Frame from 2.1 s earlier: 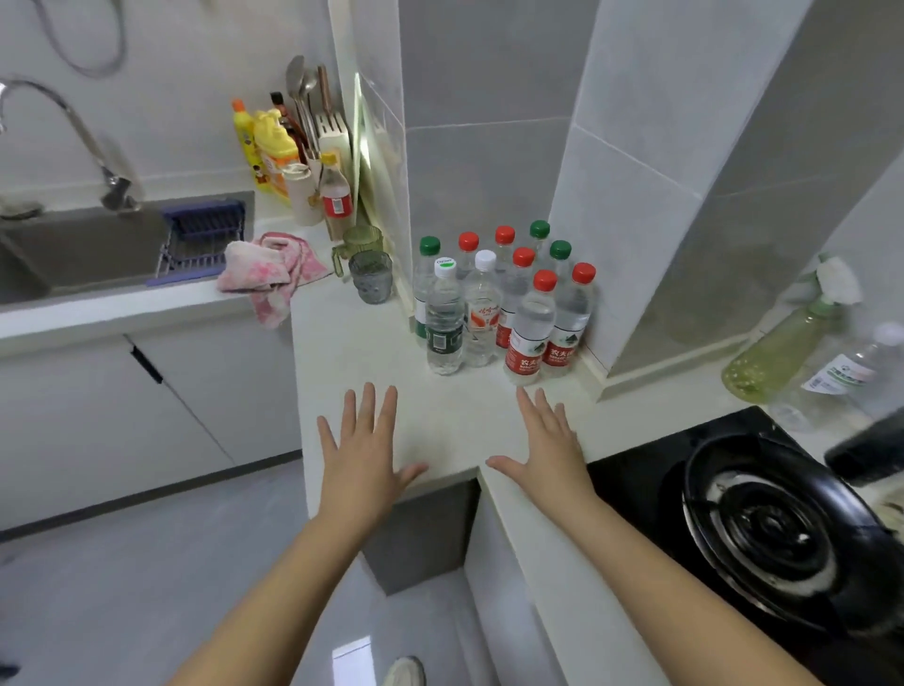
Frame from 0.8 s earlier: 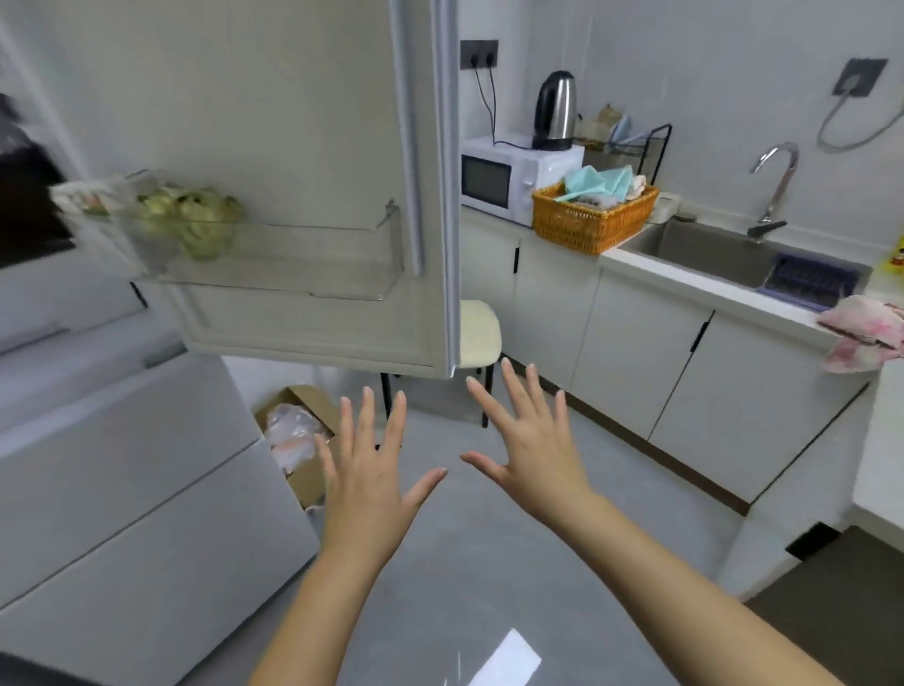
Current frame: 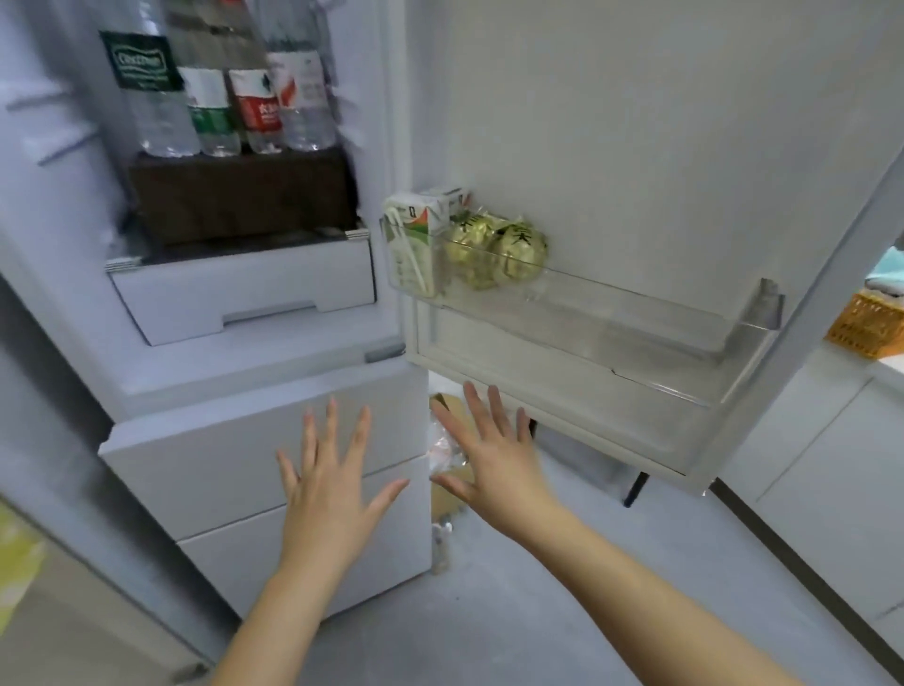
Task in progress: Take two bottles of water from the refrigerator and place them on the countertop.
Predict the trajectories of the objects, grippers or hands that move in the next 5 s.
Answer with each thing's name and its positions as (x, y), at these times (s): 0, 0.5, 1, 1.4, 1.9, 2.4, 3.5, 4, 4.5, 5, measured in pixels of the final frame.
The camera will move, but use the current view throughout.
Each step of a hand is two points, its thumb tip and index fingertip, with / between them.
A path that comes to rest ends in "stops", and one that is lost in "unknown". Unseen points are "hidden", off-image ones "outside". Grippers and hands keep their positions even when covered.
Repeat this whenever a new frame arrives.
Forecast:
small green-capped water bottle: (206, 82) (206, 82) (206, 82) (206, 82) (212, 87) (193, 73) (176, 97) (176, 94) stops
left hand: (404, 473)/(357, 401) (295, 351)/(246, 301) (235, 217)/(196, 162) (233, 104)/(216, 54) (191, 9)/outside outside outside outside (154, 12)/(132, 13) (182, 83)/(156, 70)
right hand: (431, 469)/(435, 398) (313, 356)/(312, 297) (253, 215)/(260, 165) (262, 173)/(270, 134) (267, 177)/(271, 135) (268, 178)/(271, 136) outside outside (199, 19)/(221, 7) (220, 108)/(243, 79)

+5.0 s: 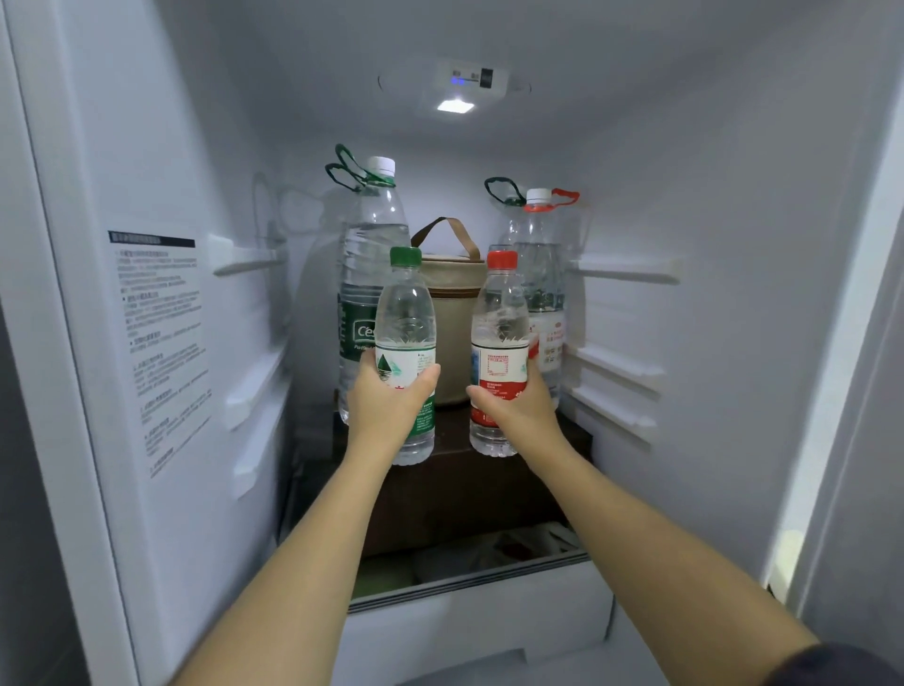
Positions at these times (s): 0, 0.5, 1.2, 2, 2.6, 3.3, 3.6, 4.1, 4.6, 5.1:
small green-capped water bottle: (405, 356) (457, 399) hidden hidden hidden hidden hidden hidden hidden hidden
small red-capped water bottle: (499, 355) (553, 380) outside hidden hidden hidden hidden hidden hidden hidden
left hand: (433, 366)/(399, 345) (485, 409)/(444, 379) unknown
right hand: (466, 390)/(494, 352) (513, 432)/(552, 386) outside unknown

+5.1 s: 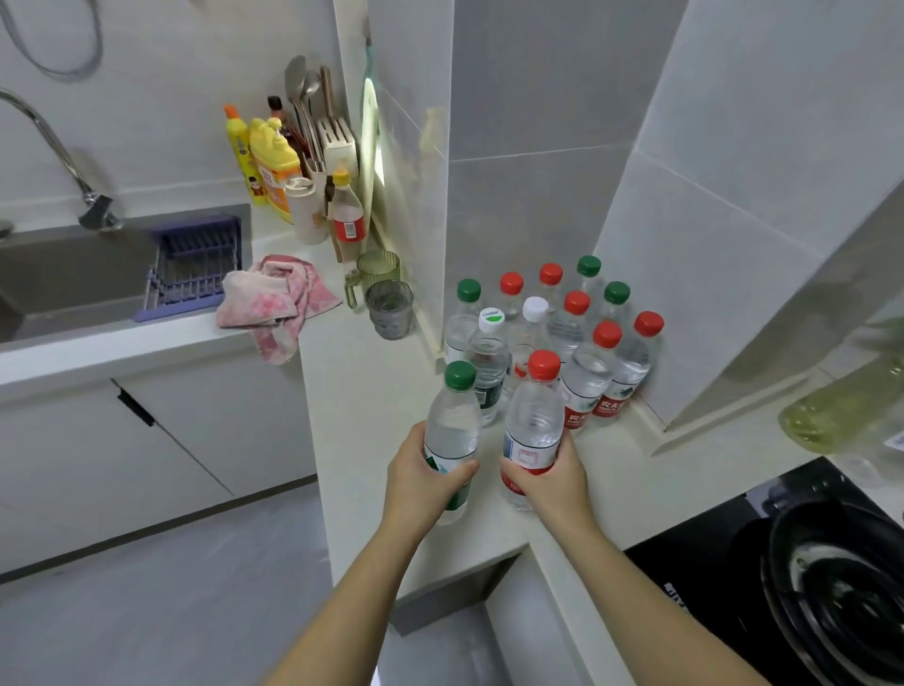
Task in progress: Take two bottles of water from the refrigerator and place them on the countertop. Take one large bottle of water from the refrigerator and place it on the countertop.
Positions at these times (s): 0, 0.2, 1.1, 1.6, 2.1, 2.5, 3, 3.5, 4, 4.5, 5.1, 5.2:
small green-capped water bottle: (452, 438) (454, 434) (468, 443) (494, 418) (495, 408) (497, 407) (500, 408) (500, 408) (500, 408) (500, 408) (500, 408) hidden
small red-capped water bottle: (534, 429) (533, 429) (543, 432) (549, 404) (548, 389) (547, 385) (547, 388) (547, 388) (547, 388) (547, 388) hidden hidden
left hand: (476, 465)/(450, 434) (474, 466)/(450, 434) (487, 480)/(466, 446) (505, 464)/(480, 436) (511, 450)/(469, 417) (514, 447)/(471, 391) (488, 460)/(435, 394) (497, 448)/(454, 361) (487, 472)/(428, 389) (372, 653)/(283, 551) unknown
right hand: (499, 465)/(531, 426) (500, 466)/(531, 429) (510, 469)/(541, 448) (519, 448)/(557, 422) (526, 440)/(556, 443) (534, 440)/(551, 443) (551, 442)/(615, 410) (527, 432)/(617, 404) (527, 446)/(605, 413) (404, 588)/(459, 481) unknown

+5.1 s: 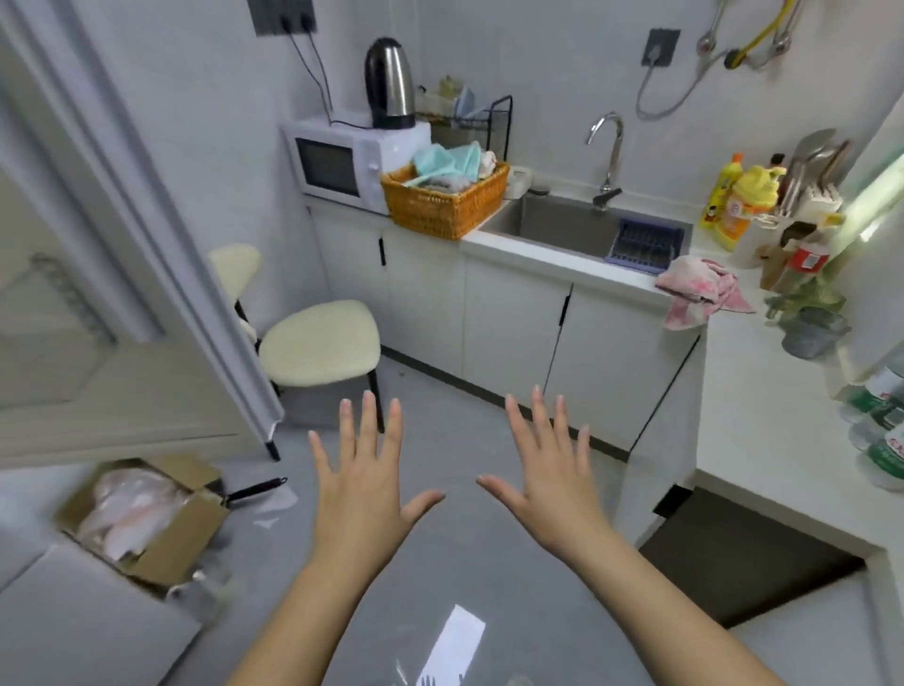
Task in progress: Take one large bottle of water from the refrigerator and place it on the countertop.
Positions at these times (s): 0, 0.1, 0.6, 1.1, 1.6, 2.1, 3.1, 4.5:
left hand: (443, 487)/(388, 410) (383, 488)/(319, 418) (122, 533)/(20, 500) outside outside unknown
right hand: (477, 472)/(514, 395) (419, 469)/(448, 387) (163, 520)/(154, 437) outside outside outside outside unknown

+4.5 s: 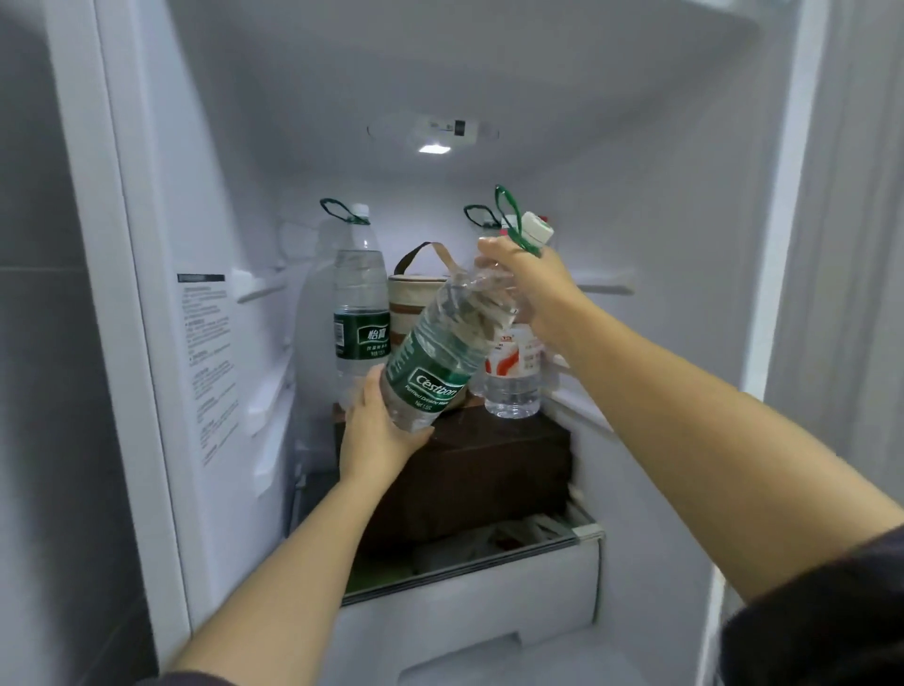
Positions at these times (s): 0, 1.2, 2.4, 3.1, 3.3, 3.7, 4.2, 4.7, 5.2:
left hand: (438, 424)/(386, 363) outside unknown

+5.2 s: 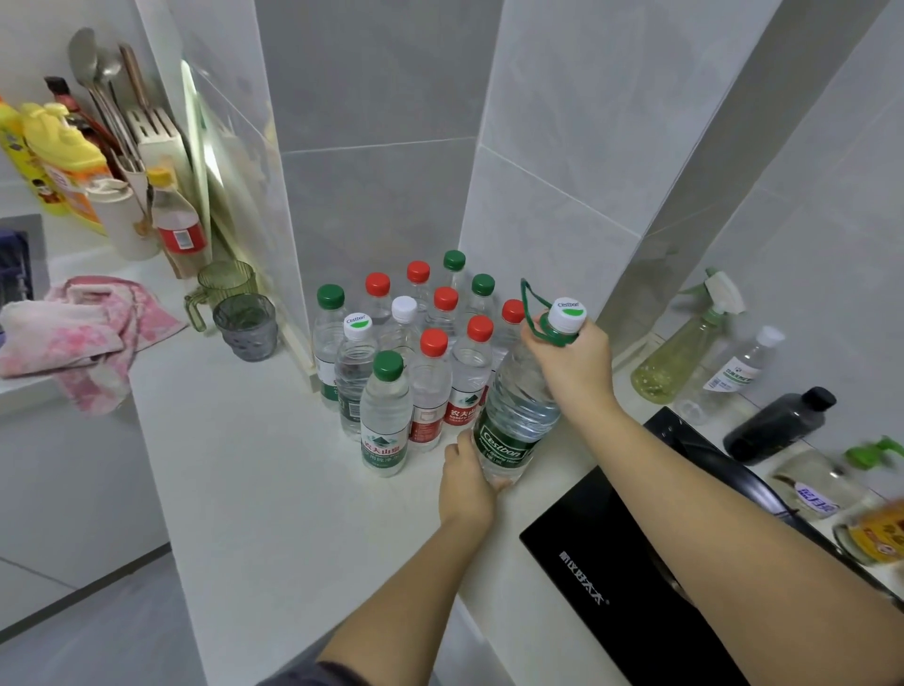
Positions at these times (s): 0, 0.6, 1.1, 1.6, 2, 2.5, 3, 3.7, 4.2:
large green-label C'estbon water bottle: (524, 396) (539, 370) (538, 369) (540, 363) (540, 365) (541, 372) (541, 372) (541, 372) hidden
left hand: (510, 482)/(473, 432) (516, 454)/(490, 418) (523, 451)/(483, 414) (518, 445)/(488, 416) (522, 451)/(482, 411) (486, 488)/(452, 431) outside/(321, 645) unknown
right hand: (518, 319)/(535, 320) (543, 295)/(559, 292) (538, 295)/(558, 288) (529, 314)/(564, 288) (526, 319)/(567, 291) (531, 449)/(576, 387) (459, 647)/(462, 537) unknown

